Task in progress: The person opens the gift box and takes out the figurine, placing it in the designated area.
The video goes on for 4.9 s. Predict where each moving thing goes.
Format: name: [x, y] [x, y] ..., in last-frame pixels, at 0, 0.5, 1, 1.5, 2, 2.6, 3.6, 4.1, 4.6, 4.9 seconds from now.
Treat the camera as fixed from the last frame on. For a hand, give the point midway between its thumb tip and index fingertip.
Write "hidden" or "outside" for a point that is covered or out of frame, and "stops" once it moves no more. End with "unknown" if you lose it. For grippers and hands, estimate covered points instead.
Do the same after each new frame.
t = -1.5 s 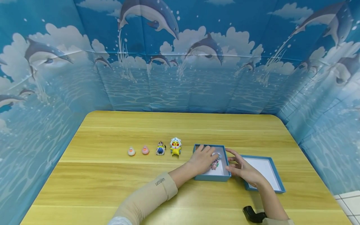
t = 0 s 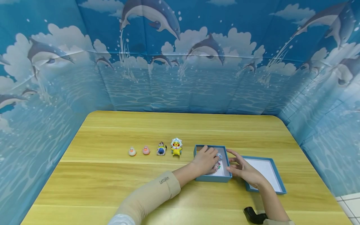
pink figurine with green-edged ears: [217, 166] [217, 165] [218, 162] [210, 157] [198, 157] [183, 166] [178, 168] stops
left hand: [223, 164] [224, 163] [225, 161] [217, 155] [203, 157] [188, 165] [184, 168] [184, 168] [185, 164] [195, 158]

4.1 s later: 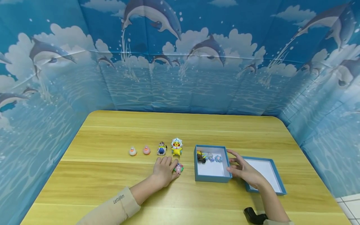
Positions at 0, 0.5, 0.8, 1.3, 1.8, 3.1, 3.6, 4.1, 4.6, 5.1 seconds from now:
left hand: [184, 168] [185, 164] [196, 157] [215, 158] [226, 158] [228, 164] stops

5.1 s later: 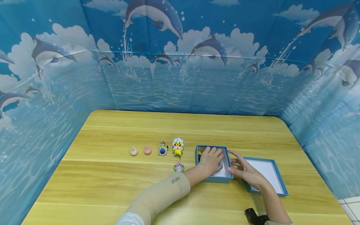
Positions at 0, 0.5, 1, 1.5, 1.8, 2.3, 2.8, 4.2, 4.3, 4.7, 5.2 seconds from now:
small light blue figurine: [222, 163] [221, 163] [221, 163] [216, 161] [212, 160] [199, 159] [187, 162] [162, 167] stops
left hand: [228, 162] [228, 162] [228, 161] [224, 159] [218, 159] [205, 157] [193, 160] [169, 166] stops

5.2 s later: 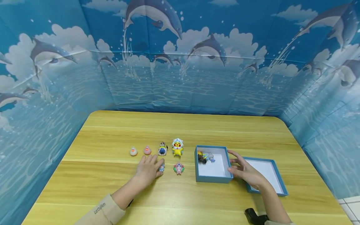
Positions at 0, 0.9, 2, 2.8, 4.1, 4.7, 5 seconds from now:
left hand: [169, 167] [194, 158] [220, 157] [220, 159] [222, 164] [223, 162] [222, 160]

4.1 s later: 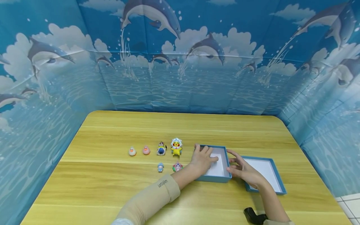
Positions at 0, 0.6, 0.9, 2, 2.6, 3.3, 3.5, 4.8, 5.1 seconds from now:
left hand: [220, 163] [222, 161] [220, 160] [217, 158] [221, 162] [222, 158] [221, 157] [225, 159] [223, 156]

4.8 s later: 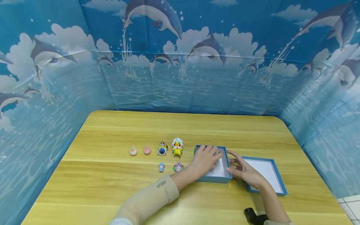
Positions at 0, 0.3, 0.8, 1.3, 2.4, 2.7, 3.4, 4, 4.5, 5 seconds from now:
lavender and teal figurine: hidden [214, 154] [204, 150] [186, 153] [152, 162] [149, 164] stops
left hand: [226, 159] [224, 156] [213, 154] [195, 155] [162, 161] [158, 163] [156, 166] [155, 167] [160, 163] [183, 158]

